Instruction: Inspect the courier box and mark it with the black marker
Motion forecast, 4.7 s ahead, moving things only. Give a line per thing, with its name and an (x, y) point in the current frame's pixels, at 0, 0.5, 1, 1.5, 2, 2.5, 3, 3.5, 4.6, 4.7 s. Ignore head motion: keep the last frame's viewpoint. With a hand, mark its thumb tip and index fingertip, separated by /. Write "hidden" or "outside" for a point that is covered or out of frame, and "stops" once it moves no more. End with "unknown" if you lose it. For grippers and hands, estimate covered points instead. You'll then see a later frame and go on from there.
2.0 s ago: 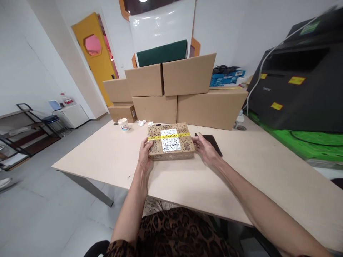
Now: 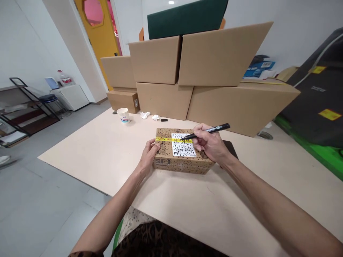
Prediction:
black marker: (206, 131) (196, 129) (193, 128) (194, 128) (193, 128) (196, 129) (197, 132) hidden (208, 172) (208, 172)
left hand: (161, 143)/(158, 140) (161, 143)/(158, 141) (161, 144)/(159, 140) (161, 143)/(158, 141) (161, 144)/(158, 141) (161, 143)/(158, 140) (161, 143)/(158, 140) (161, 143)/(158, 140) (158, 141)/(152, 138) (157, 141)/(151, 138)
right hand: (191, 131)/(196, 134) (182, 137)/(187, 142) (183, 136)/(188, 142) (181, 134)/(188, 141) (180, 136)/(186, 142) (180, 137)/(187, 142) (181, 140)/(188, 145) unknown

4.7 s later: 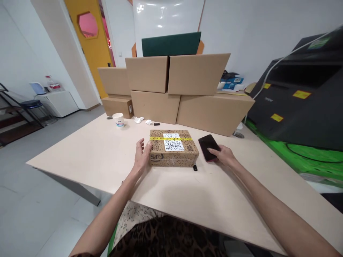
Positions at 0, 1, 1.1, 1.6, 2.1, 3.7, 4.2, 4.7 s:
black smartphone: (210, 147) (175, 141) (176, 144) (175, 146) (174, 146) hidden hidden (206, 145)
right hand: (205, 148)/(212, 146) (175, 145)/(177, 133) (176, 149)/(177, 136) (176, 150)/(175, 136) (173, 155)/(176, 137) unknown

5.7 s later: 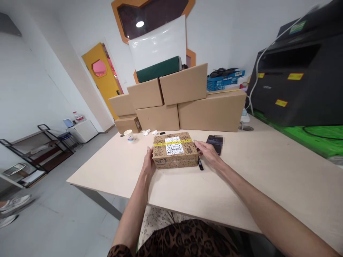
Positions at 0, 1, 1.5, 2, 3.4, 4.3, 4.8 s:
left hand: (148, 145)/(159, 145) (146, 145)/(153, 140) stops
right hand: (193, 140)/(193, 148) (193, 142)/(189, 142) stops

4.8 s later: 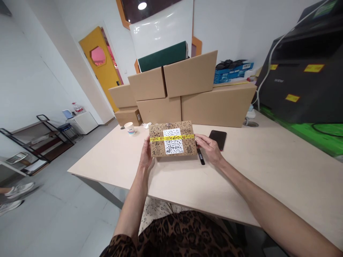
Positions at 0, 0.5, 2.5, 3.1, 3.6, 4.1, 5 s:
speckled cardboard courier box with yellow tape: (173, 140) (173, 140) (179, 133) (175, 133) (179, 128) (180, 135) (182, 132)
left hand: (146, 138)/(152, 135) (146, 138)/(156, 137) (148, 142)/(157, 132) (158, 140)/(150, 128) (153, 136)/(158, 133) (146, 133)/(156, 129) (164, 142)/(155, 130)
right hand: (195, 138)/(191, 137) (201, 134)/(194, 131) (202, 129)/(193, 129) (206, 128)/(188, 135) (207, 129)/(202, 120) (212, 125)/(199, 126) (210, 126)/(201, 125)

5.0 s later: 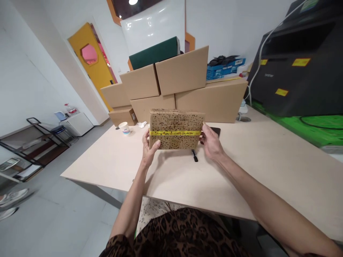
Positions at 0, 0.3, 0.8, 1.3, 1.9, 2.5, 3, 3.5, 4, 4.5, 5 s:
speckled cardboard courier box with yellow tape: (176, 131) (171, 130) (163, 132) (168, 131) (173, 138) (180, 143) (179, 155) (164, 141) (180, 141) (178, 132) (173, 135)
left hand: (159, 141)/(149, 130) (148, 137)/(151, 132) (146, 134)/(149, 130) (170, 154)/(144, 128) (169, 159)/(148, 130) unknown
right hand: (203, 123)/(195, 122) (195, 129)/(192, 117) (177, 148)/(185, 127) (184, 144)/(185, 122) (181, 149)/(184, 123) (191, 131)/(183, 129) (183, 135)/(174, 139) (188, 136)/(178, 131) (192, 128)/(181, 129) (192, 129)/(191, 129) (194, 130)/(195, 129)

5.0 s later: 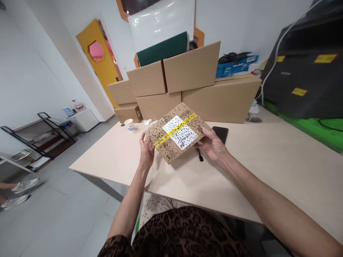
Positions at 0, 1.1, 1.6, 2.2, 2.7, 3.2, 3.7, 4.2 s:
speckled cardboard courier box with yellow tape: (178, 133) (165, 133) (172, 137) (174, 137) (177, 136) stops
black marker: (200, 155) (200, 155) (193, 151) (183, 131) (151, 120) (150, 118) (153, 121) (156, 120)
left hand: (150, 136)/(149, 130) (152, 139)/(144, 134) (158, 139)/(152, 138) (160, 138)/(154, 138) (165, 138)/(158, 137) stops
right hand: (200, 129)/(202, 128) (203, 141)/(199, 144) (206, 150)/(200, 153) (203, 133)/(205, 138) (178, 133)/(181, 136) (176, 132)/(175, 136) (172, 136)/(175, 140) (175, 137)/(179, 141)

